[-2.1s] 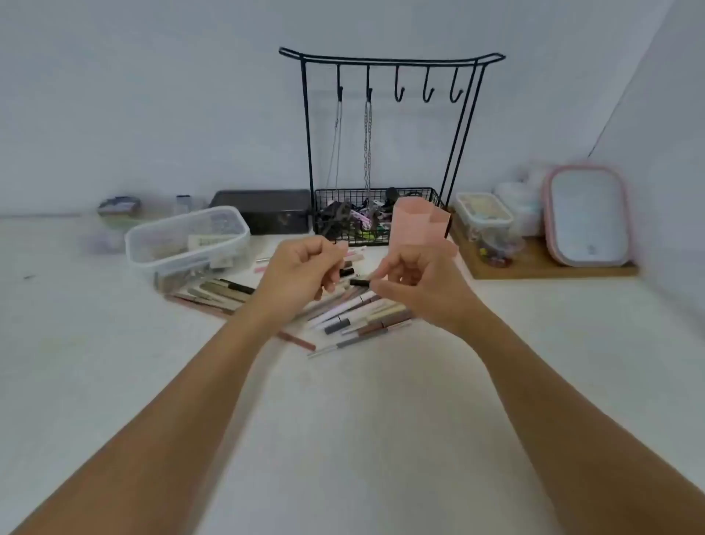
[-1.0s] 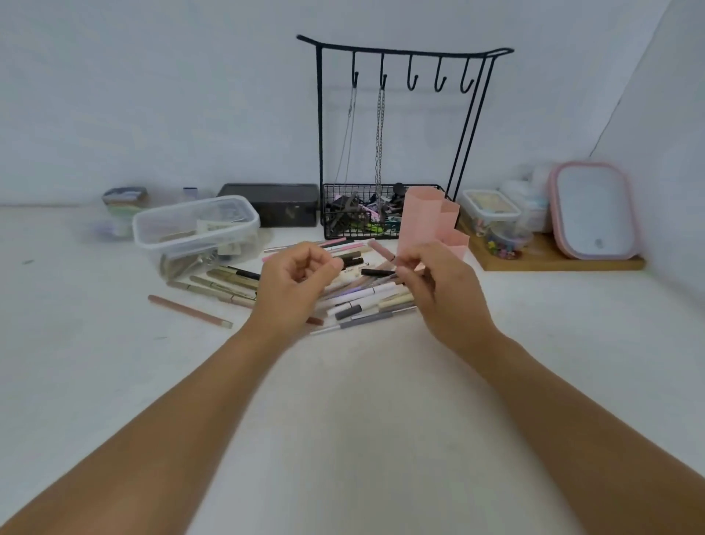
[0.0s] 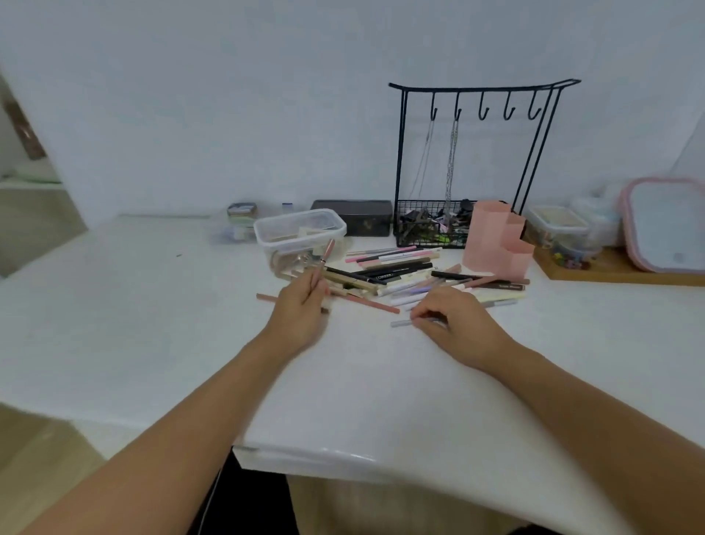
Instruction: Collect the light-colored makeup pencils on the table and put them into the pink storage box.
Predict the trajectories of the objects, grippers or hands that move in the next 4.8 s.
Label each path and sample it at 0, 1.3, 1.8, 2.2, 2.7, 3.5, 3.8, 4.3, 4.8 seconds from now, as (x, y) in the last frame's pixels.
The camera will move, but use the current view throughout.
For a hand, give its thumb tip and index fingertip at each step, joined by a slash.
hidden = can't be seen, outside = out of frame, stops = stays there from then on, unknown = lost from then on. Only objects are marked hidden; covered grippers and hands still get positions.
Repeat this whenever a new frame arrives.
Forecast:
bunch of makeup pencils: hidden (426, 255) (385, 249) (410, 243) (426, 247) (390, 238) (412, 253) (429, 272) (395, 246)
rose-brown makeup pencil: (323, 265) (425, 255) (385, 248) (410, 242) (426, 248) (393, 235) (414, 253) (428, 271) hidden
slim silver-gray pencil: (419, 321) (431, 252) (390, 241) (416, 236) (434, 238) (400, 222) (423, 237) hidden hidden
slim gray pencil with silver tip: hidden (456, 306) (464, 307) (481, 273) (424, 244) (383, 233) (406, 247) (426, 258) (393, 237)
white makeup pencil: (439, 285) (439, 285) (439, 285) (439, 285) (439, 285) (447, 232) (460, 246) (435, 277) (404, 245)
left hand: (319, 283)/(328, 292) (428, 264)/(432, 281) (393, 255)/(403, 263) (416, 246)/(422, 269) (436, 258)/(430, 278) (407, 252)/(402, 268) (428, 269)/(441, 285) (451, 279)/(434, 303) (416, 262)/(405, 276)
right hand: (417, 321)/(413, 321) (446, 266)/(446, 261) (462, 311)/(458, 308) (476, 265)/(474, 275) (453, 260)/(451, 253) (470, 257)/(469, 249) (485, 245)/(484, 238) (440, 261)/(433, 244) (459, 298)/(455, 295)

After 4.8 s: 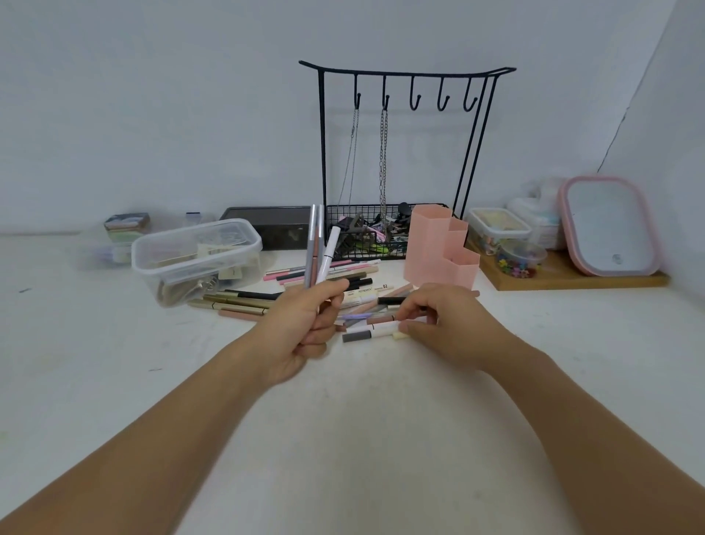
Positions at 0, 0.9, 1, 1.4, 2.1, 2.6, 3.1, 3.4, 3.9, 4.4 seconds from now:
bunch of makeup pencils: (317, 267) (324, 272) (324, 272) (334, 283) (294, 261) (316, 270) (299, 265) (311, 266) (312, 268) (353, 283)
slim gray pencil with silver tip: (311, 256) (314, 262) (314, 262) (319, 267) hidden hidden hidden hidden hidden hidden
white makeup pencil: (325, 267) (320, 275) (320, 275) (328, 282) hidden hidden hidden hidden hidden hidden
white makeup pencil: (388, 325) (390, 310) (398, 266) (349, 300) (307, 256) (326, 269) (307, 259) (321, 264) (323, 263) hidden
lavender and silver pencil: (363, 315) (363, 315) (363, 315) (367, 321) (373, 330) (371, 335) (367, 337) (379, 330) (388, 290) (375, 290)
left hand: (346, 285)/(330, 305) (348, 283)/(333, 308) (349, 282)/(336, 309) (374, 312)/(367, 316) (325, 261)/(318, 294) (343, 278)/(331, 308) (328, 263)/(315, 298) (339, 269)/(324, 302) (342, 269)/(326, 302) (398, 320)/(370, 321)
right hand: (402, 324)/(397, 320) (401, 312)/(397, 313) (411, 277)/(405, 279) (355, 316)/(348, 310) (371, 331)/(367, 327) (375, 328)/(373, 333) (374, 327)/(370, 335) (381, 331)/(373, 322) (386, 284)/(384, 293) (378, 277)/(386, 276)

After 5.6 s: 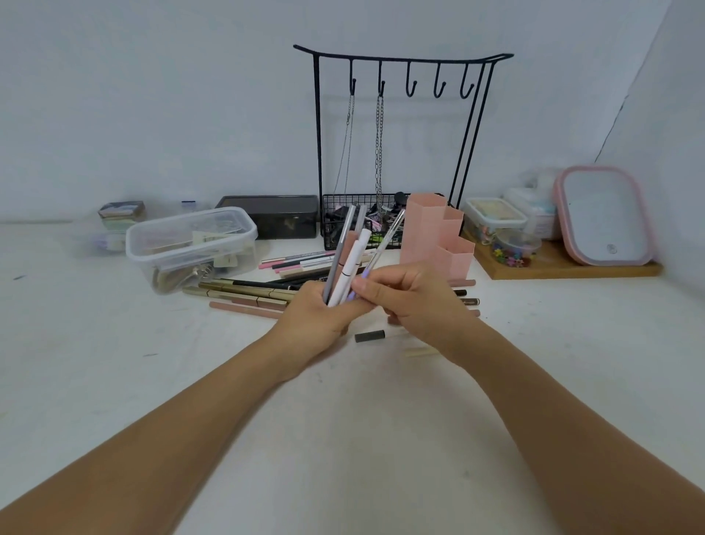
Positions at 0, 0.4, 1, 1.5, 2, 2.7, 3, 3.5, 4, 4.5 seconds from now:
bunch of makeup pencils: (346, 269) (317, 260) (316, 264) (308, 256) (304, 252) (328, 261) (313, 255) (335, 260) (333, 270) (308, 259)
cream-yellow makeup pencil: (425, 352) (435, 352) (375, 254) (362, 266) (366, 262) (341, 248) (328, 241) (350, 238) hidden hidden
white pencil with gray cap: (391, 333) (391, 333) (391, 333) (391, 333) (391, 333) (391, 333) (389, 305) (360, 277) (345, 276) (321, 258)
rose-brown makeup pencil: (432, 317) (432, 317) (432, 317) (432, 317) (432, 317) (432, 317) (432, 317) (432, 317) (421, 311) (414, 307)
left hand: (376, 295)/(355, 313) (351, 270)/(351, 282) (350, 271)/(333, 308) (358, 278)/(352, 273) (354, 265)/(347, 275) (364, 281)/(358, 283) (341, 251)/(329, 283) (359, 259)/(346, 306) (375, 286)/(358, 303) (348, 258)/(323, 290)
right hand: (359, 280)/(350, 294) (417, 365)/(416, 350) (419, 254)/(417, 256) (375, 292)/(368, 285) (399, 265)/(400, 266) (399, 321)/(402, 309) (395, 314)/(396, 313) (360, 280)/(359, 281) (375, 289)/(367, 280) (414, 313)/(412, 315)

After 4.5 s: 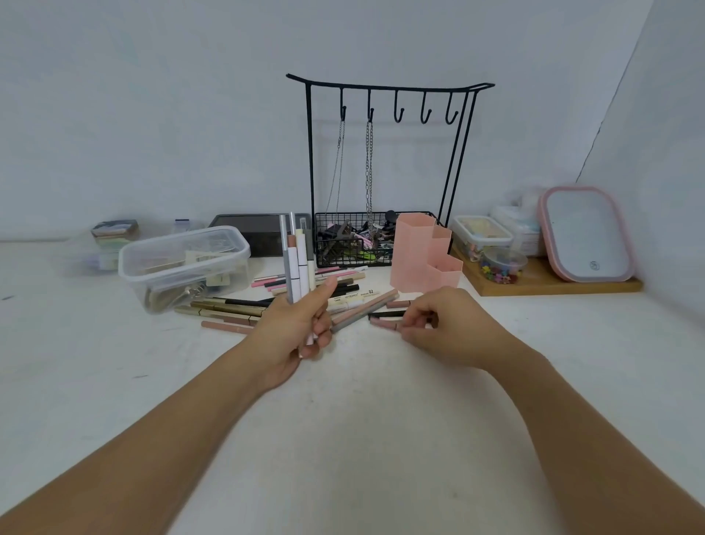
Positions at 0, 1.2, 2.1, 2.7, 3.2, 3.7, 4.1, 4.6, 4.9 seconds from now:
bunch of makeup pencils: (300, 279) (307, 283) (319, 283) (333, 294) (309, 282) (320, 287) (348, 293) (298, 283) (302, 282)
white pencil with gray cap: (312, 281) (324, 270) (327, 278) hidden hidden hidden hidden hidden hidden
rose-brown makeup pencil: (402, 328) (316, 283) (318, 283) (327, 302) hidden hidden hidden hidden hidden
brown pencil with silver cap: hidden (416, 319) (368, 296) (338, 313) (317, 288) (335, 285) (360, 290) (305, 282) (308, 281)
dusty pink makeup pencil: (410, 303) (410, 303) hidden hidden (419, 310) (419, 279) (356, 326) (317, 291) (321, 288)
black makeup pencil: (397, 314) (397, 314) (397, 314) (397, 314) (397, 314) (397, 314) (397, 314) (397, 314) (432, 356)
left hand: (339, 278)/(315, 310) (348, 292)/(328, 307) (355, 285)/(348, 317) (367, 337)/(361, 340) (357, 308)/(333, 315) (364, 299)/(352, 313) (382, 341)/(366, 333) (344, 287)/(338, 309) (346, 286)/(339, 307)
right hand: (404, 330)/(402, 333) (414, 322)/(414, 314) (373, 290)/(368, 293) (349, 298)/(349, 300) (410, 311)/(408, 302) (412, 264)/(409, 257) (368, 285)/(357, 291) (400, 326)/(417, 346) (426, 361)/(433, 353)

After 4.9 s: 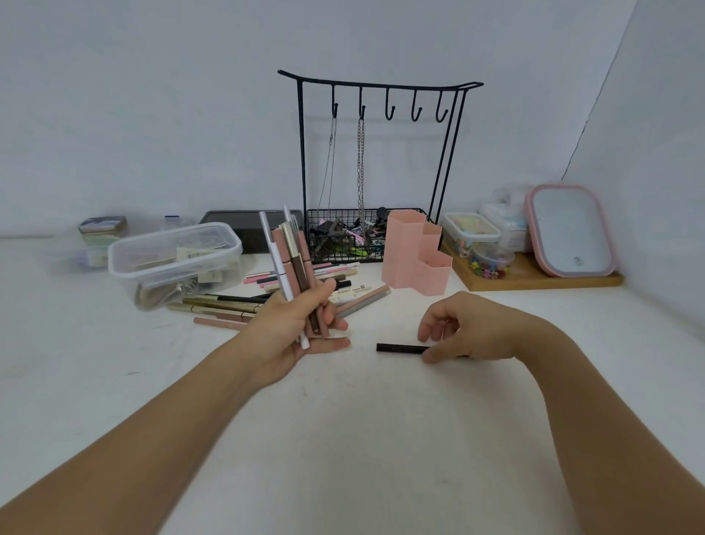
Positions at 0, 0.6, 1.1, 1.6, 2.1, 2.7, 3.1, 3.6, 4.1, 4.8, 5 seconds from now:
pink hexagonal storage box: (415, 253) (415, 253) (415, 253) (415, 253) (415, 253) (415, 253) (415, 253) (415, 253) (415, 253) (406, 254) (407, 269)
bunch of makeup pencils: (295, 278) (318, 283) (317, 283) (275, 268) (286, 270) (311, 278) (296, 272) (295, 273) (310, 278) (317, 286) (317, 285)
brown pencil with silver cap: (302, 277) (335, 282) hidden hidden hidden hidden hidden hidden hidden hidden hidden
black makeup pencil: (423, 350) (351, 281) (330, 285) (282, 265) (294, 265) hidden hidden hidden hidden hidden hidden
gray makeup pencil: (361, 303) hidden hidden (349, 313) (367, 274) (325, 283) (309, 278) (310, 278) (320, 283) (325, 289) (327, 291)
pale pink makeup pencil: (360, 298) (360, 298) (360, 298) (360, 298) (360, 298) (355, 300) (353, 301) (368, 277) (325, 277) (329, 289) (328, 289)
left hand: (339, 282)/(332, 302) (360, 303)/(343, 316) (360, 310)/(352, 316) (321, 271)/(307, 292) (337, 283)/(319, 302) (351, 307)/(334, 316) (342, 295)/(317, 306) (341, 290)/(326, 298) (354, 293)/(344, 308) (360, 320)/(342, 313) (355, 324)/(343, 314)
right hand: (417, 354)/(424, 347) (355, 287)/(354, 286) (357, 298)/(357, 292) (361, 312)/(354, 303) (375, 282)/(372, 287) (339, 290)/(336, 291) (375, 306)/(368, 283) (385, 292)/(380, 293) (336, 310)/(327, 310) (422, 279)/(429, 284) (401, 294)/(427, 310)

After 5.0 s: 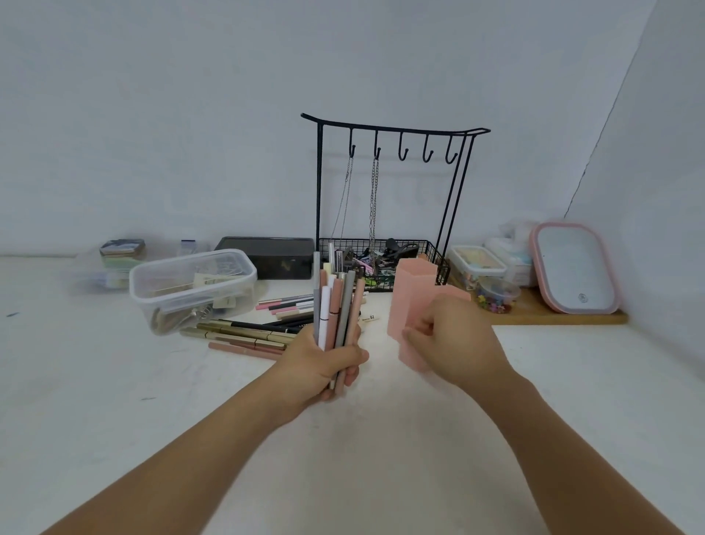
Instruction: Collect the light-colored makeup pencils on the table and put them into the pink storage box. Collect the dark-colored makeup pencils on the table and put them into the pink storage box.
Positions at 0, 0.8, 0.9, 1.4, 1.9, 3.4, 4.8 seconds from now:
pink hexagonal storage box: (421, 307) (445, 312) (445, 312) (445, 312) (438, 320) (421, 305) (421, 305)
bunch of makeup pencils: (336, 320) (387, 349) (389, 345) (500, 278) (510, 298) (452, 277) (452, 277)
white pencil with clear cap: hidden hidden hidden (345, 331) (345, 331) hidden (320, 305)
left hand: (368, 357)/(357, 347) (338, 335)/(335, 295) (338, 334)/(340, 300) (410, 355)/(388, 300) (439, 370)/(399, 279) (367, 322)/(365, 310) (287, 307)/(298, 307)
right hand: (412, 328)/(439, 345) (357, 330)/(366, 343) (360, 328)/(367, 335) (479, 252)/(495, 251) (516, 264)/(523, 276) (420, 319)/(419, 307) (345, 283)/(337, 284)

